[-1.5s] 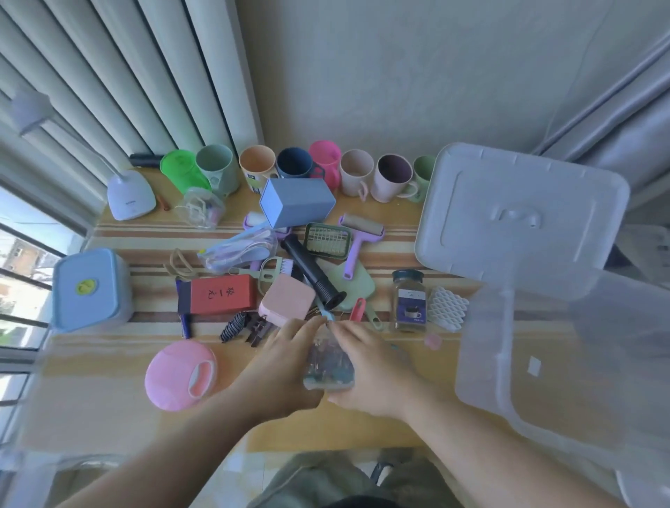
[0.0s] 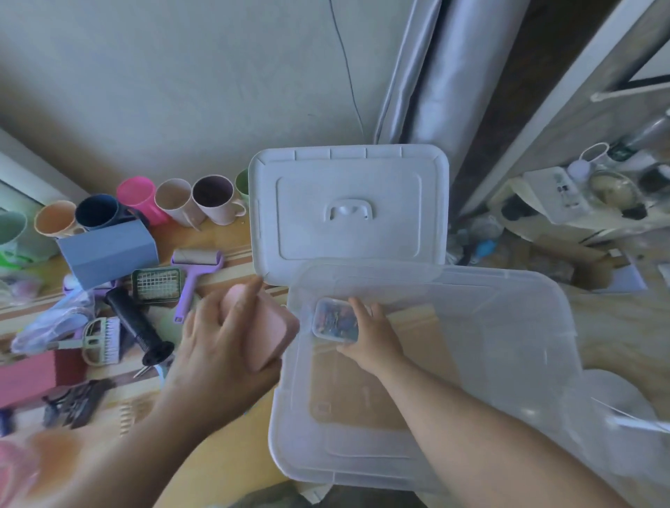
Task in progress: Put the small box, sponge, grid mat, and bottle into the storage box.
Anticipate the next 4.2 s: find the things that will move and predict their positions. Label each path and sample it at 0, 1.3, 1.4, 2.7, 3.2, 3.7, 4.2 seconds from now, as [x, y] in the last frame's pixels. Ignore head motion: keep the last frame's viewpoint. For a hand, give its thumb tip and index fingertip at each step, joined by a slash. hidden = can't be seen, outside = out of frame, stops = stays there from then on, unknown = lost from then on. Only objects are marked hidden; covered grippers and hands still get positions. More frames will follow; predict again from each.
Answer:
pink square box: [262, 326] [388, 333] stops
white grid mat: hidden hidden hidden [205, 345] [252, 338] [373, 346] [419, 370]
clear bottle with dark cap: [235, 324] [235, 324] [235, 324] hidden [204, 345] [236, 310] [369, 376]
left hand: [277, 368]/[256, 279] [306, 356]/[311, 314] [313, 345]/[313, 301] [183, 381]/[177, 308] [206, 347]/[188, 314] [249, 321]/[225, 265] [357, 392]/[368, 359]
right hand: [337, 347]/[349, 300] [389, 364]/[399, 306] [385, 366]/[397, 306] [204, 379]/[192, 309] [239, 376]/[245, 310] [367, 381]/[373, 324] [422, 400]/[424, 351]

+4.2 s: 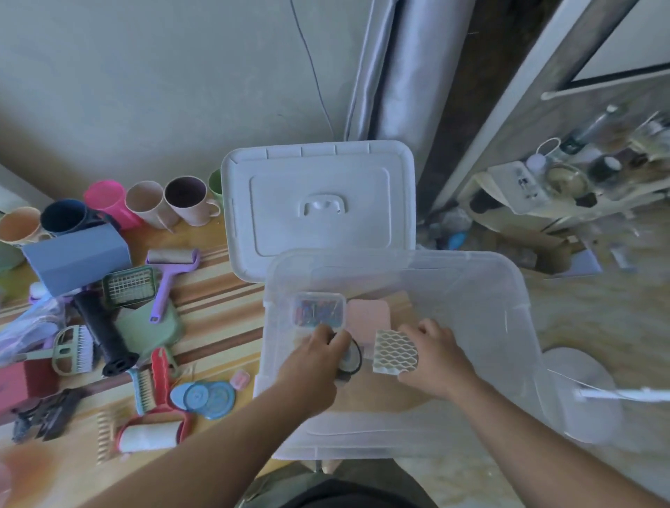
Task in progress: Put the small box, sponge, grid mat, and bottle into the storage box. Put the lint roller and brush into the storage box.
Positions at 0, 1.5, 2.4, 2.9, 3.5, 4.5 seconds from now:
white grid mat: [395, 352] hidden [409, 319] stops
clear bottle with dark cap: [347, 358] hidden [304, 375] stops
red lint roller: [153, 432] [153, 432] [153, 432] [153, 432] [153, 432] [141, 446]
left hand: [337, 375]/[345, 343] [308, 362]/[336, 314] [281, 343]/[304, 305] [296, 350]/[302, 312] [80, 453]/[85, 420] outside
right hand: [398, 378]/[398, 334] [379, 350]/[377, 309] [297, 366]/[306, 350] [313, 380]/[319, 340] [157, 379]/[149, 363] [175, 404]/[170, 398]

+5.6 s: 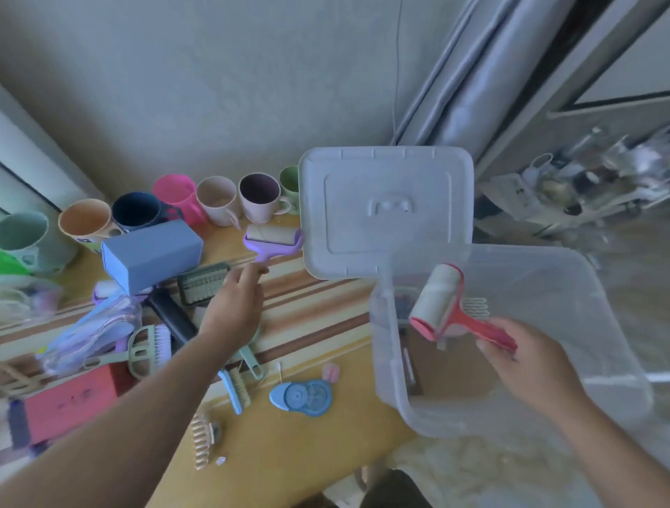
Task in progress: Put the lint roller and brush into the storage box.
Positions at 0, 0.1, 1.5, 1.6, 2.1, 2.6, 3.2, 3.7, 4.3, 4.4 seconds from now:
red lint roller: [441, 304] [454, 312] [425, 376] stops
purple lint roller: [272, 240] [306, 234] [493, 336] [485, 349] [450, 369] stops
blue correction tape dispenser: [303, 397] [303, 397] [303, 397] [303, 397] [303, 397] [303, 397] [303, 397] [272, 392] [500, 320] [504, 329]
left hand: [259, 287]/[263, 270] [288, 290]/[285, 258] [460, 346]/[461, 337] [443, 350]/[454, 337] [444, 357]/[446, 342] [452, 342]/[456, 317] [223, 463]/[189, 414] [219, 438]/[211, 405] [463, 335]/[476, 305] [450, 337]/[461, 318]
right hand: [482, 349]/[483, 331] [495, 351]/[496, 335] [521, 360]/[516, 354] [518, 367]/[504, 358] [475, 366]/[469, 358] [470, 343]/[458, 300] [301, 415]/[294, 378] [278, 422]/[279, 380] [501, 347]/[496, 310] [513, 355]/[502, 326]

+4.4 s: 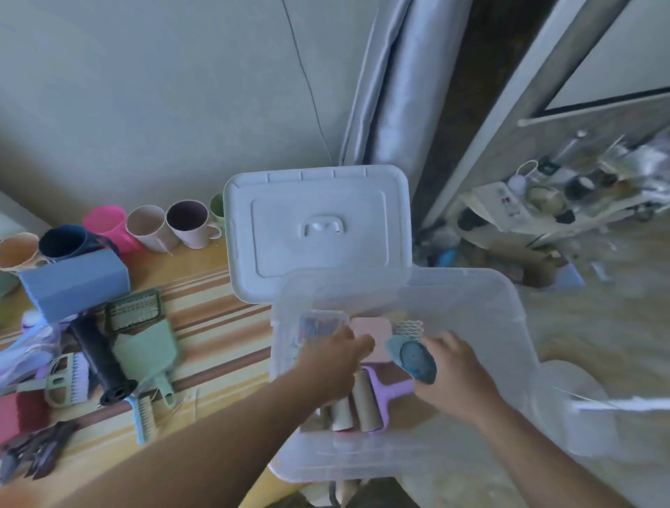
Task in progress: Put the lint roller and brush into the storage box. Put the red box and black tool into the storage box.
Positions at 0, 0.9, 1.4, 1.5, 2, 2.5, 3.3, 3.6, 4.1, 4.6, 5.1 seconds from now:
blue correction tape dispenser: [412, 357] [426, 330] [431, 343] [427, 343] [419, 337] [410, 332] stops
red box with black end: [22, 416] [22, 416] [22, 416] [22, 416] [22, 416] [22, 416] [23, 416] [0, 400] [241, 358] [369, 410] [433, 399]
black cylindrical tool: [100, 359] [100, 359] [100, 359] [100, 359] [100, 359] [100, 359] [103, 355] [84, 351] [345, 300] [396, 343] [392, 333]
left hand: [350, 366]/[364, 346] [359, 426]/[364, 385] [353, 416]/[352, 380] [346, 415]/[344, 380] [270, 378]/[272, 350] [25, 454]/[21, 411] outside outside [227, 409]/[214, 331] [349, 437]/[357, 382] [413, 422]/[418, 370]
right hand: [417, 386]/[415, 353] [431, 352]/[441, 334] [423, 363]/[435, 326] [421, 364]/[431, 325] [372, 333]/[354, 312] [99, 383]/[90, 367] [93, 390]/[102, 376] [68, 396]/[73, 367] [342, 357]/[336, 330] [424, 381]/[416, 351] [432, 358]/[417, 330]

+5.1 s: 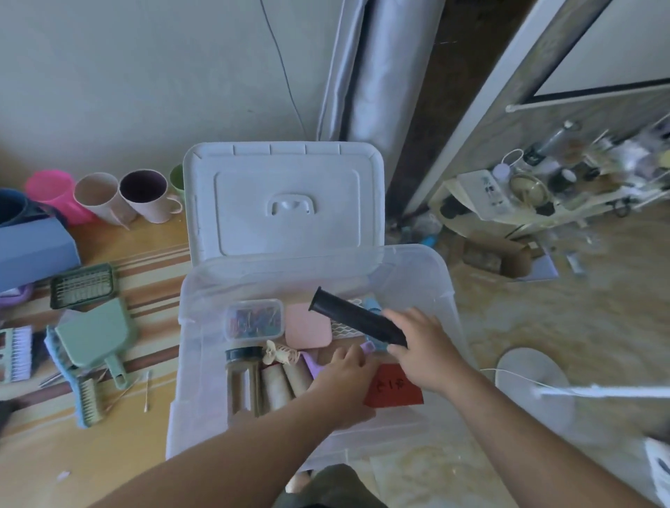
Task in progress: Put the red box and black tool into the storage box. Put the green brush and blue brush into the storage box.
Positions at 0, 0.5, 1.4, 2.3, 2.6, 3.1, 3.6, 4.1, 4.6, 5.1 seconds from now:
red box with black end: [389, 386] [375, 394] stops
black cylindrical tool: [358, 318] [350, 345] [351, 350] [359, 353] [361, 355] [404, 349] stops
small green dustpan: [97, 333] [97, 333] [97, 333] [97, 333] [97, 333] [97, 333] [97, 333] [100, 332] [86, 333] [58, 325]
small green brush with white bristles: [15, 354] [15, 354] [15, 354] [15, 354] [15, 354] [15, 354] [15, 354] [15, 354] [9, 357] outside
left hand: [367, 409]/[378, 358] [334, 389]/[352, 377] [284, 405]/[298, 385] [301, 405]/[315, 391] [304, 397]/[315, 381] [213, 347]/[218, 312] outside outside outside outside
right hand: [391, 346]/[378, 317] [397, 351]/[372, 332] [388, 361]/[365, 340] [349, 365]/[341, 348] [345, 359]/[340, 338] [292, 335]/[287, 299] [73, 367]/[74, 343] [100, 370]/[119, 362] [110, 367]/[107, 365] [83, 364]/[87, 358]

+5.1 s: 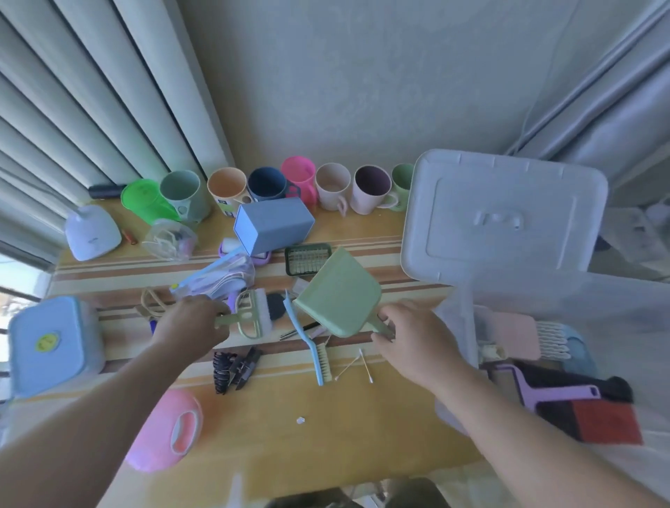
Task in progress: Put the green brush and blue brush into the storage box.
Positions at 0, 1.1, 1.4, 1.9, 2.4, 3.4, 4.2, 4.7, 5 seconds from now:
small green dustpan: [340, 293] [540, 380] [538, 381] [541, 375] stops
small green brush with white bristles: [251, 313] [556, 374] [567, 354] [593, 340] [547, 378] [537, 376] stops
long blue brush: [308, 339] [308, 339] [308, 339] [308, 339] [308, 339] [308, 338] [312, 336] [522, 317] [514, 408]
round pink container: [165, 430] [165, 430] [165, 430] [165, 430] [165, 430] hidden [179, 409] [384, 341] [516, 343]
left hand: [221, 329]/[225, 321] [520, 364]/[528, 357] [542, 368]/[536, 353] [617, 400]/[588, 386] [496, 382]/[502, 373] [216, 410]/[199, 363] [210, 439]/[183, 373] [426, 390]/[412, 303] [569, 405]/[565, 307]
right hand: [378, 332]/[382, 329] [611, 390]/[604, 397] [602, 378]/[595, 372] [592, 358]/[580, 350] [576, 390]/[569, 380] [322, 360]/[323, 335] [335, 358]/[327, 348] [557, 354]/[553, 340] [571, 414]/[571, 414]

